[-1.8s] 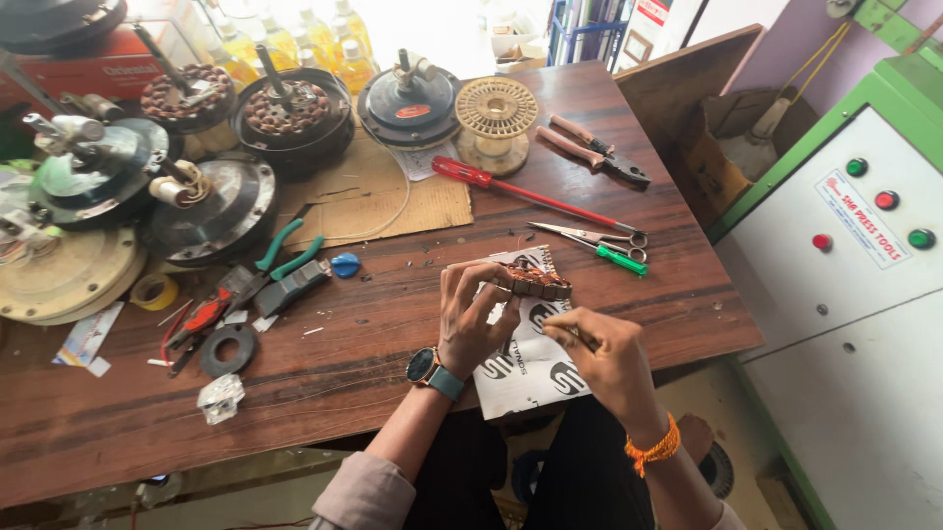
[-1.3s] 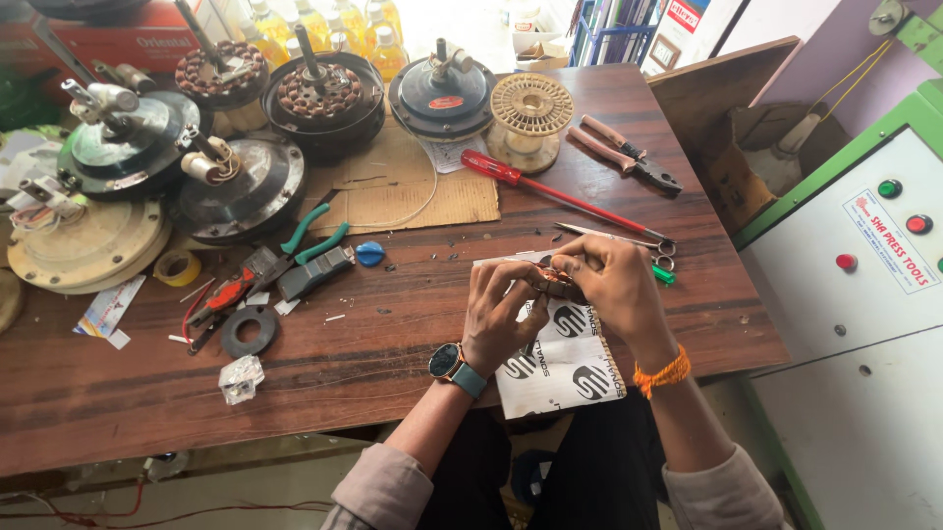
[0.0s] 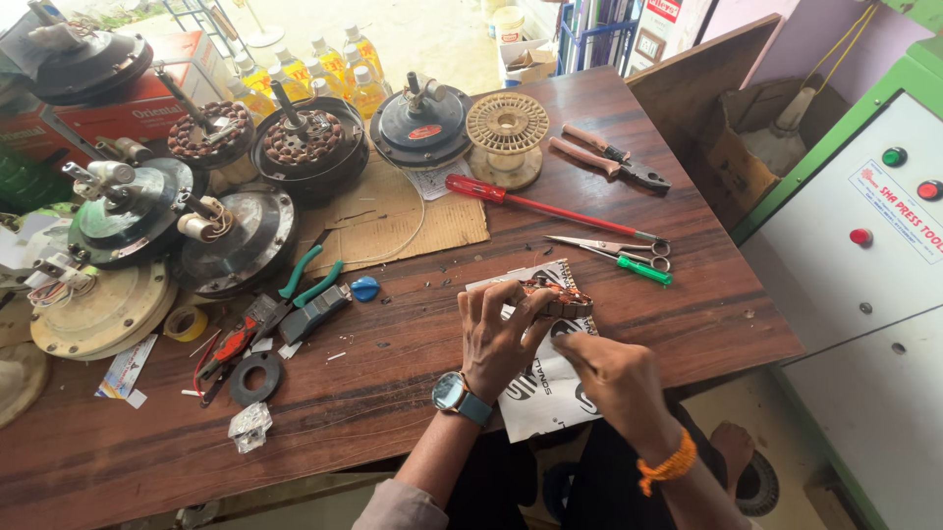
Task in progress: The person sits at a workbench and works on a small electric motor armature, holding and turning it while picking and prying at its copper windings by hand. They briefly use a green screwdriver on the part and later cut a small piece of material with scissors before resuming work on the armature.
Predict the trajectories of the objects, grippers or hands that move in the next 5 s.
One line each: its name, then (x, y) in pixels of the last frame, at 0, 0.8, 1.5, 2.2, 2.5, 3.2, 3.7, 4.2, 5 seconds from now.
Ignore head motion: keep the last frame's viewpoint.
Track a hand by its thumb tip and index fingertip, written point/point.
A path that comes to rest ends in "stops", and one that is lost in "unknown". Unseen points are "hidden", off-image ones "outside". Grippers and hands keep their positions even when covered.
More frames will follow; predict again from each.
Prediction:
small copper-wound motor armature: (556, 299) (663, 412) outside outside outside outside outside outside outside
left hand: (557, 324)/(550, 300) (650, 431)/(643, 436) outside outside outside outside outside outside outside
right hand: (558, 355)/(557, 342) (699, 441)/(697, 424) outside outside outside outside outside outside outside

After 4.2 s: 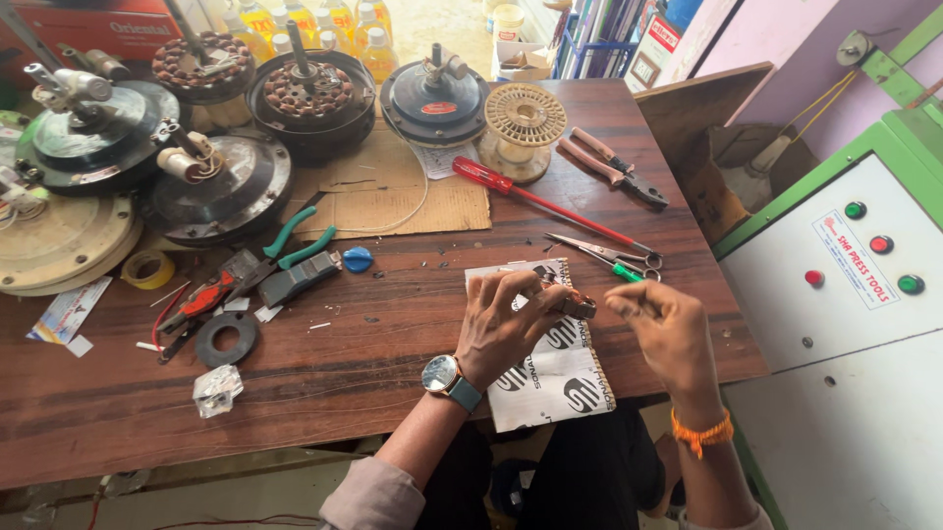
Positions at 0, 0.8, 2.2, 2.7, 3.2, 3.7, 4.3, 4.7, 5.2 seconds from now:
small copper-wound motor armature: (558, 299) (570, 297) (559, 301) (557, 288) (572, 288) (593, 330) (569, 328) (575, 342) (577, 342)
left hand: (563, 320)/(568, 291) (560, 342)/(574, 333) (570, 337)/(566, 293) (563, 314)/(555, 273) (573, 322)/(580, 285) (585, 355)/(575, 351) (554, 345)/(555, 337) (585, 374)/(584, 340) (581, 367)/(581, 334)
right hand: (610, 301)/(609, 296) (564, 348)/(563, 342) (631, 302)/(626, 300) (582, 338)/(580, 326) (569, 345)/(570, 335) (613, 378)/(611, 374) (577, 301)/(573, 294) (624, 335)/(623, 327) (585, 384)/(583, 374)

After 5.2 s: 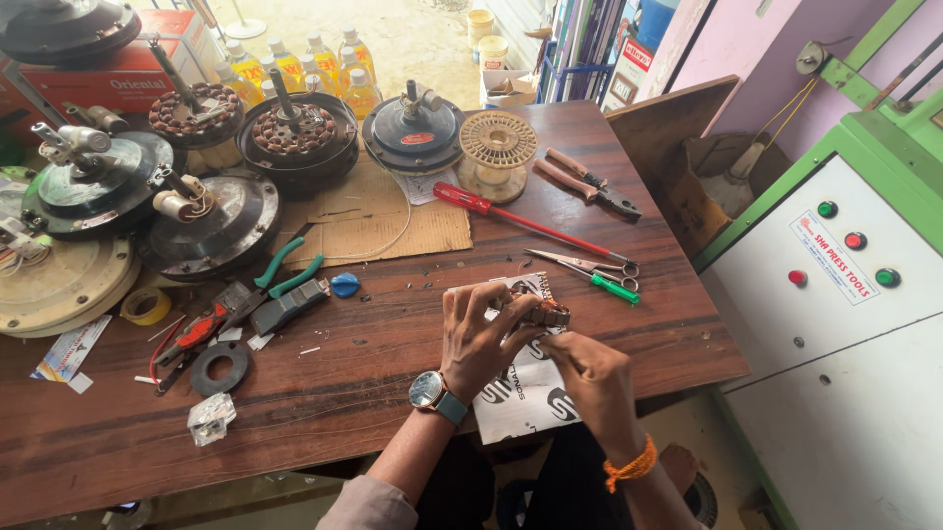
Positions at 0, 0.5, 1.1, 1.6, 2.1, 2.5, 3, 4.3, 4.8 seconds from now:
small copper-wound motor armature: (533, 309) (557, 329) (550, 335) (553, 333) (545, 332) (547, 323) (565, 307) (566, 302) (553, 298)
left hand: (539, 333)/(535, 300) (551, 367)/(551, 364) (547, 354)/(536, 347) (556, 362)/(544, 333) (556, 356)/(551, 324) (562, 346)/(546, 309) (566, 331)/(560, 294) (542, 324)/(533, 323) (545, 335)/(537, 309)
right hand: (543, 347)/(541, 339) (548, 394)/(543, 382) (567, 324)/(563, 327) (564, 292)/(565, 291) (605, 387)/(593, 378) (595, 361)/(588, 353) (582, 368)/(575, 359) (577, 335)/(575, 330) (552, 271)/(551, 266)

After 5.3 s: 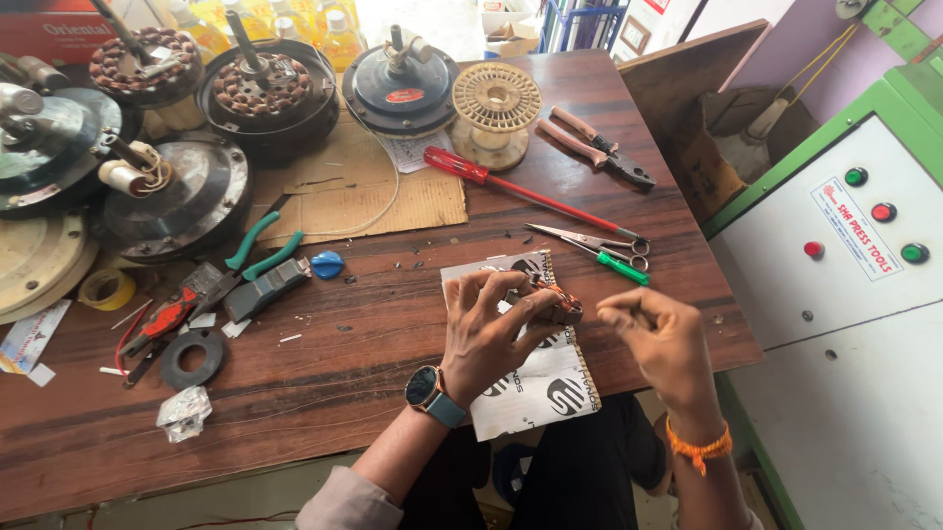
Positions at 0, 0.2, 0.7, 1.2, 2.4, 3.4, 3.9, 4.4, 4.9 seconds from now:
small copper-wound motor armature: (547, 299) (550, 305) (565, 321) (576, 342) (526, 314) (558, 343) (530, 350) (528, 332) (533, 331)
left hand: (558, 330)/(553, 297) (556, 333)/(555, 299) (542, 365)/(581, 364) (570, 401)/(577, 394) (534, 341)/(535, 311) (547, 393)/(560, 391) (522, 370)/(518, 366) (519, 363)/(514, 354) (538, 367)/(543, 334)
right hand: (603, 311)/(599, 308) (584, 348)/(578, 339) (554, 381)/(552, 370) (564, 419)/(562, 406) (612, 352)/(603, 342) (556, 425)/(552, 411) (549, 345)/(548, 335) (550, 285)/(554, 281) (578, 275)/(581, 271)

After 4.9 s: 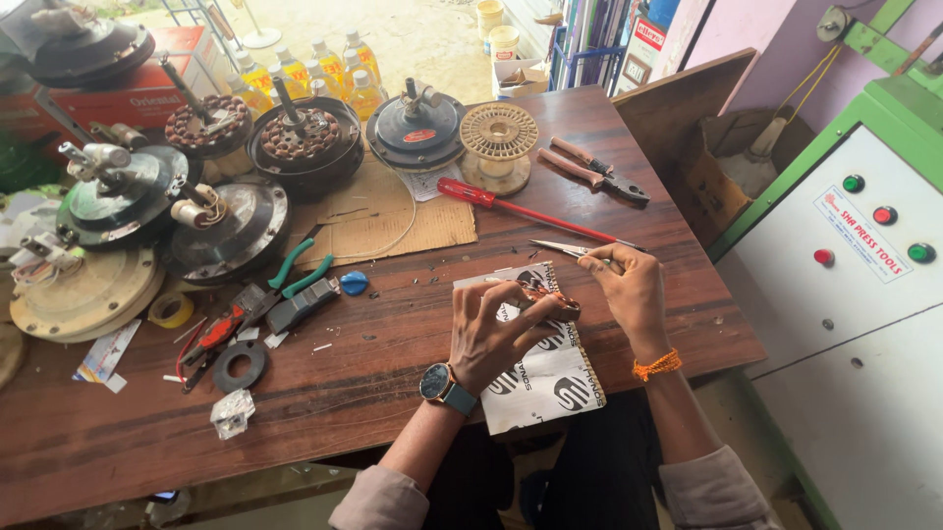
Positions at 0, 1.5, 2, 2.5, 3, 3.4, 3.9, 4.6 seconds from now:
small copper-wound motor armature: (545, 302) (552, 317) (540, 324) (522, 318) (520, 322) (524, 321) (527, 320) (537, 323)
left hand: (551, 334)/(553, 302) (538, 356)/(566, 356) (524, 348)/(518, 349) (515, 340)/(508, 335) (508, 341)/(502, 334) (536, 350)/(534, 317) (536, 343)/(533, 312) (519, 346)/(537, 339)
right hand: (582, 259)/(585, 256) (538, 390)/(539, 383) (553, 405)/(550, 394) (527, 292)/(524, 291) (526, 286)/(527, 289) (574, 305)/(574, 299) (545, 366)/(545, 359) (545, 374)/(538, 369)

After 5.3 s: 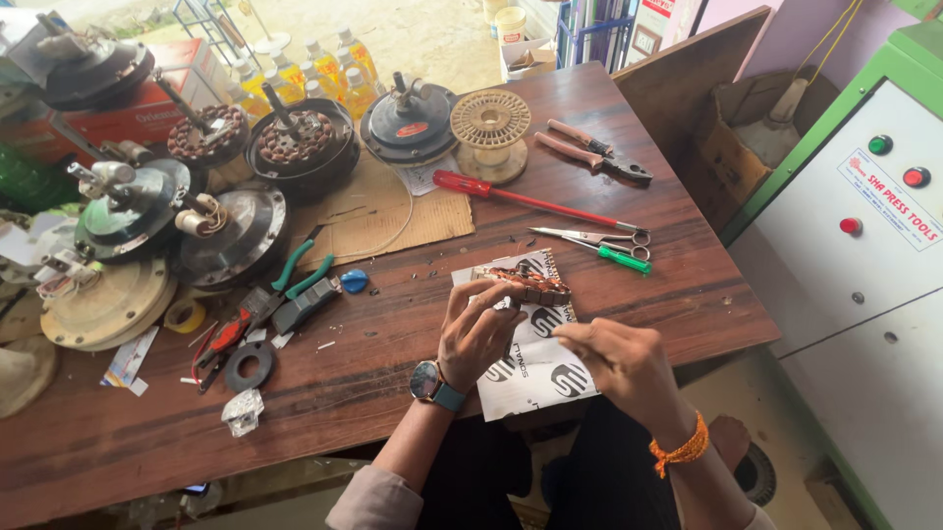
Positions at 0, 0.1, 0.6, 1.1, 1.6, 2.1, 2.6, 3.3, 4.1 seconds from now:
small copper-wound motor armature: (530, 286) (528, 290) (518, 299) (508, 298) (513, 307) (514, 308) (505, 309) (506, 310) (517, 316)
left hand: (524, 314)/(511, 314) (521, 314)/(508, 312) (513, 314)/(498, 315) (504, 313)/(488, 304) (513, 322)/(520, 301) (523, 327)/(519, 302) (513, 327)/(507, 300) (498, 329)/(509, 301) (504, 339)/(498, 336)
right hand: (565, 344)/(558, 329) (564, 336)/(559, 321) (529, 291)/(529, 283) (528, 267)/(528, 261) (598, 308)/(585, 306) (583, 335)/(579, 318) (533, 345)/(527, 327) (542, 361)/(518, 346) (539, 364)/(532, 346)

